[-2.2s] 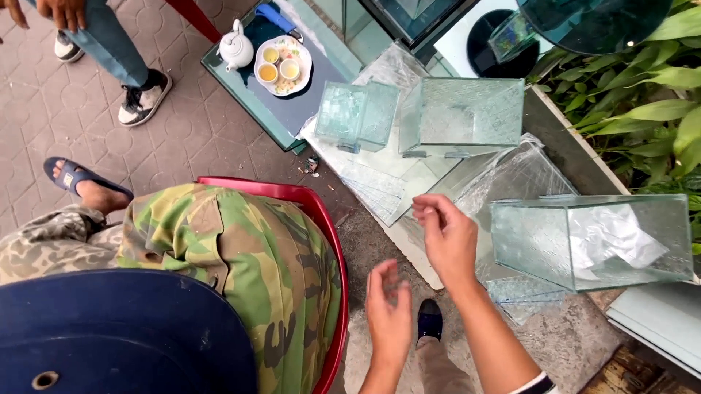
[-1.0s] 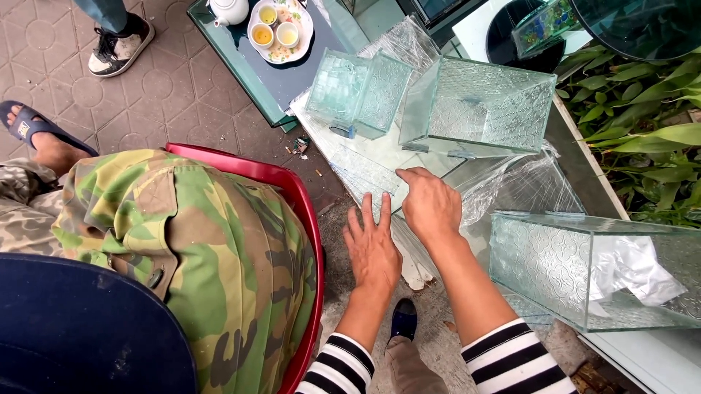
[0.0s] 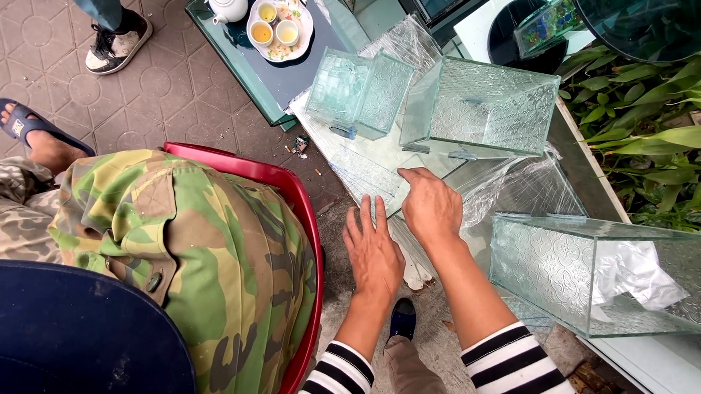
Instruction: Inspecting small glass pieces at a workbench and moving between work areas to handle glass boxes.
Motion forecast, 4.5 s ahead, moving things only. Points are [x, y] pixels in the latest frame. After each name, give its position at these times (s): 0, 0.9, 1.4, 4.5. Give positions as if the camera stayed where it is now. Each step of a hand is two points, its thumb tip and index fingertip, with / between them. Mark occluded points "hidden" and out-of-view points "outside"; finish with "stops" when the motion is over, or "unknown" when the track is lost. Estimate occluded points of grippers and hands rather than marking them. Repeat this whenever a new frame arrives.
left hand: [386, 247]/[378, 201] [383, 250]/[379, 203] [385, 250]/[378, 202] outside
right hand: [424, 191]/[398, 176] [423, 189]/[398, 177] [424, 189]/[400, 175] outside

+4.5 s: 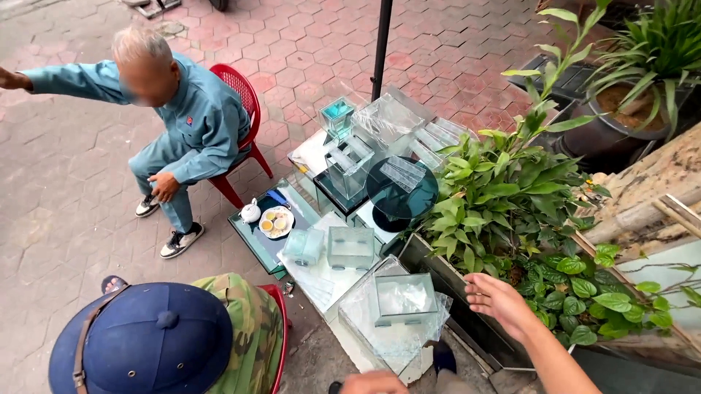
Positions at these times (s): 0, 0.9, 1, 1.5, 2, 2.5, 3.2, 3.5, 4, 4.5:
small textured glass strip: [396, 177] [405, 171] [405, 172] [427, 184] [437, 184] [421, 183] [423, 211] [427, 210] [429, 211] [432, 207]
small textured glass strip: [407, 169] [407, 169] [407, 169] [407, 169] [407, 169] [407, 169] [422, 172] [433, 173] [436, 180] [440, 181]
left hand: outside [390, 176]/[384, 165] [390, 177]/[386, 167] [410, 194]/[406, 183] [422, 184]/[407, 193] [412, 188]/[407, 190] [417, 215]/[408, 216] [421, 213]/[411, 214] stops
right hand: [476, 278]/[466, 279] [430, 187]/[425, 181] [429, 188]/[424, 181] [439, 206]/[438, 206] [447, 203]/[445, 204] [443, 175]/[437, 176] [417, 161]/[406, 163] [442, 162]/[427, 153] [450, 176]/[452, 187] [451, 184]/[453, 186]

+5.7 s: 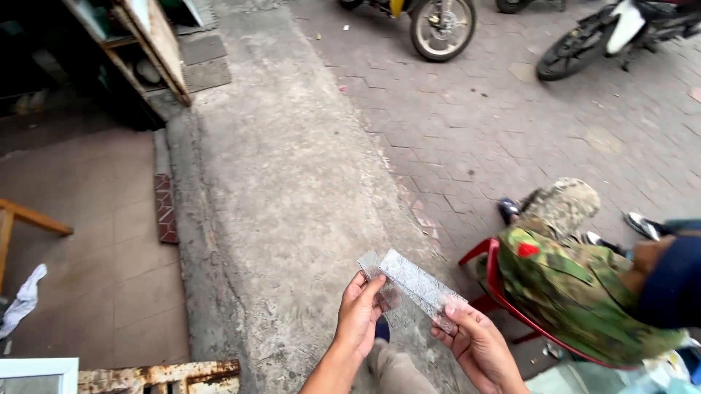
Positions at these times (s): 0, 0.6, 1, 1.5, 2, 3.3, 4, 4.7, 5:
small textured glass strip: [378, 281] [239, 127] [158, 88] [65, 43] outside outside outside outside outside
small textured glass strip: [422, 289] [250, 106] [155, 57] [44, 12] outside outside outside outside outside
left hand: [384, 275]/[384, 267] [218, 103]/[218, 103] [133, 67]/[132, 72] [32, 22]/[34, 25] outside outside outside outside outside
right hand: [446, 309]/[442, 307] [263, 98]/[260, 101] [162, 49]/[162, 49] [52, 3]/[50, 2] outside outside outside outside outside

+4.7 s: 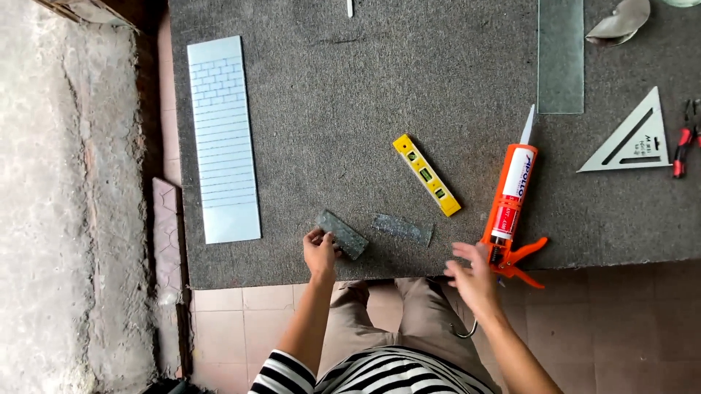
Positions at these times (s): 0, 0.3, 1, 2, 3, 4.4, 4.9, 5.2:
orange caulking gun: [507, 213] [508, 215] [518, 240] [398, 311] [393, 307] hidden hidden hidden
left hand: [332, 233]/[321, 232] [321, 256]/[313, 248] [311, 273]/[310, 245] [324, 274]/[313, 238] [322, 275]/[312, 239] [322, 262]/[325, 236] [314, 261]/[312, 232] [329, 278]/[319, 240]
right hand: [447, 263]/[455, 245] [509, 293]/[518, 250] [515, 300]/[531, 278] [399, 377]/[392, 367] [394, 362]/[387, 361] unknown

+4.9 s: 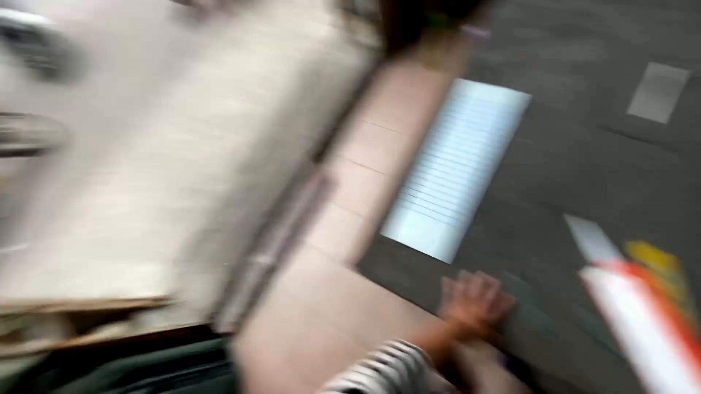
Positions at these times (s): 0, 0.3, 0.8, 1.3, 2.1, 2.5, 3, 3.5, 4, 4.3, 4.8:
left hand: [501, 321]/[508, 292] [500, 349]/[510, 304] [499, 344]/[507, 301] [497, 346]/[505, 303] [496, 347]/[504, 304] [496, 346]/[504, 304] [496, 347]/[504, 304] [497, 348]/[505, 305] [499, 349]/[506, 306] [492, 340]/[506, 304] [594, 362]/[612, 332]

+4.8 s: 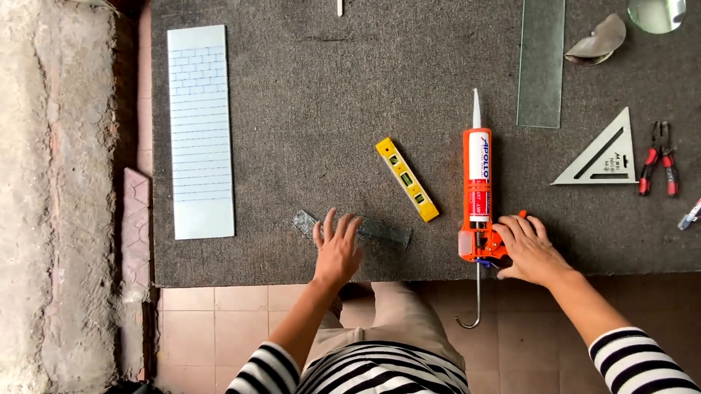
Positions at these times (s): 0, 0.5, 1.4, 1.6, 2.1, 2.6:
small textured glass strip: [383, 233] [384, 232] [388, 243] [382, 253] [335, 226] [324, 223]
left hand: [358, 250]/[360, 221] [366, 242]/[372, 220] [364, 246]/[377, 226] [357, 261]/[369, 217] [282, 230]/[267, 217] [284, 227]/[280, 222]
right hand: [499, 279]/[496, 231] [488, 266]/[492, 231] [401, 247]/[400, 241] [395, 259]/[395, 262] [341, 238]/[338, 233] [323, 230]/[321, 226]

